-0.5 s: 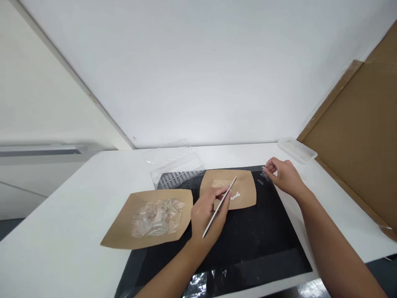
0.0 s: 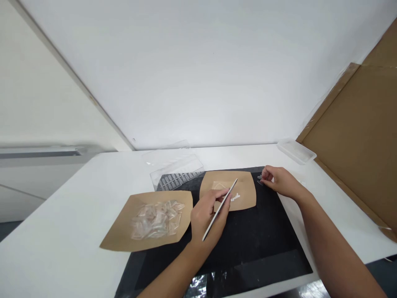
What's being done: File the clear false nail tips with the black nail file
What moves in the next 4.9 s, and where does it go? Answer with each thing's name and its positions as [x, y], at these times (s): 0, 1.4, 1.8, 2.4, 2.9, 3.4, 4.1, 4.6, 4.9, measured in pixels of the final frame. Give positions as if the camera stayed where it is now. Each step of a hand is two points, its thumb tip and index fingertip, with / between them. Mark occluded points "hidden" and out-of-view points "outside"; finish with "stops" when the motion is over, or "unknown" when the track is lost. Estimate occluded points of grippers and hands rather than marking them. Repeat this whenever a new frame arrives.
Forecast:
right hand: [263, 181]/[265, 180] [262, 182]/[262, 183] [260, 174]/[259, 175] [264, 175]/[258, 176] [270, 168]/[266, 159] [254, 175]/[251, 168] [258, 172]/[254, 171] [258, 180]/[261, 191] [262, 192]/[262, 196]

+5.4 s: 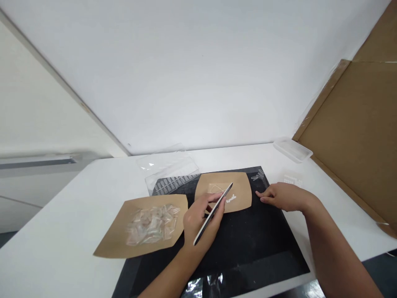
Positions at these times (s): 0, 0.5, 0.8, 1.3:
right hand: [258, 200]/[278, 209] [260, 183]/[266, 183] [258, 182]/[260, 170] [261, 178]/[256, 177]

